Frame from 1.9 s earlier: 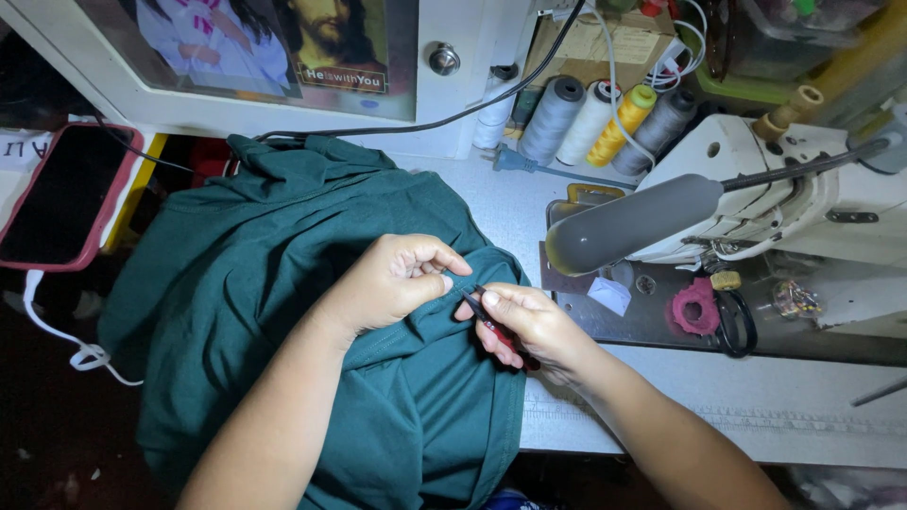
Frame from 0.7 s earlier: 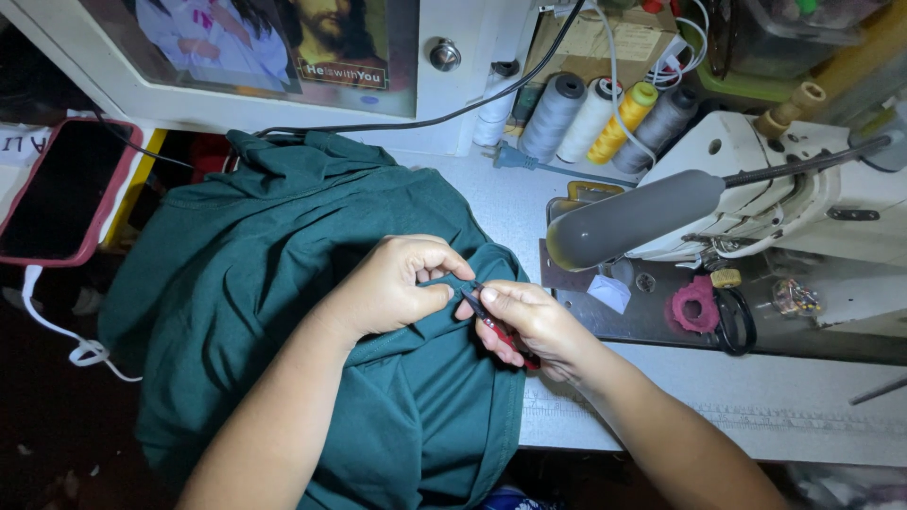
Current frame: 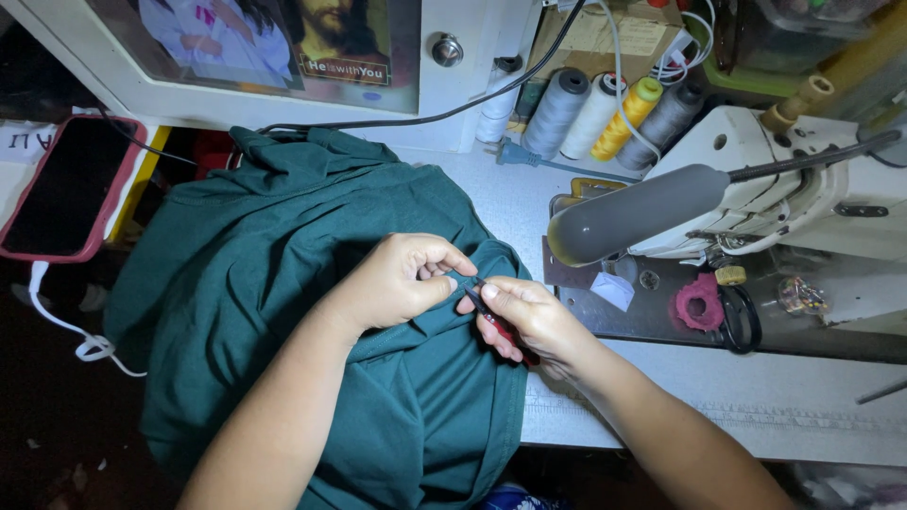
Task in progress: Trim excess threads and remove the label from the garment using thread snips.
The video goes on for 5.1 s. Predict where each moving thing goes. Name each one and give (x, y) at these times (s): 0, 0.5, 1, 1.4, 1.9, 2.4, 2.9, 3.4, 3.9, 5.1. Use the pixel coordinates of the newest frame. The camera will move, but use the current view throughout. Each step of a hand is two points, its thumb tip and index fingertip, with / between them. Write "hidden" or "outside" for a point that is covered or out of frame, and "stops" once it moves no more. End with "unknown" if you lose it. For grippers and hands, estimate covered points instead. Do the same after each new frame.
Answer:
red thread snips: (497, 323) (490, 314) (501, 323) (505, 329) (492, 315) (506, 309) (498, 324) (492, 344) stops
dark green garment: (326, 309) (325, 310) (334, 319) (337, 332) (329, 332) (346, 318) (339, 342) (313, 346) (308, 327) (310, 328)
left hand: (450, 288)/(473, 278) (451, 284)/(475, 271) (457, 298)/(471, 276) (458, 304)/(473, 280) (447, 292)/(466, 270) (463, 292)/(479, 274) (449, 292)/(462, 275) (434, 306)/(454, 283) (432, 302)/(463, 280) (432, 306)/(467, 288)
right hand: (484, 284)/(468, 311) (483, 285)/(466, 311) (478, 296)/(471, 322) (470, 302)/(472, 326) (460, 289)/(468, 315) (475, 282)/(480, 311) (478, 286)/(464, 317) (482, 307)/(456, 323) (472, 303)/(451, 331) (470, 302)/(454, 333)

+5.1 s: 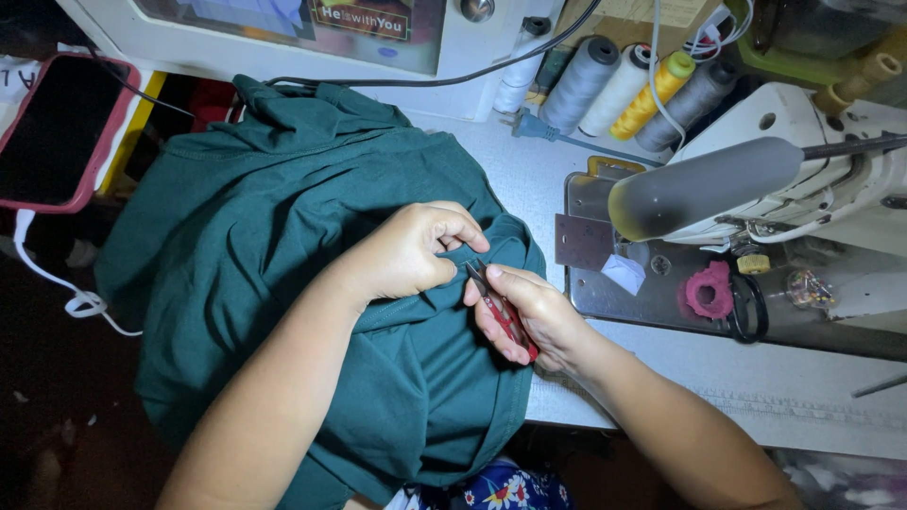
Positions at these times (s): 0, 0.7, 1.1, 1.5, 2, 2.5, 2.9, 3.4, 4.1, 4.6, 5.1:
right hand: (490, 266)/(471, 297) (484, 268)/(472, 301) (490, 267)/(475, 299) (490, 266)/(476, 300) (488, 267)/(475, 301) (485, 272)/(472, 303) (484, 286)/(469, 296) (480, 274)/(474, 297) (481, 270)/(475, 298) stops

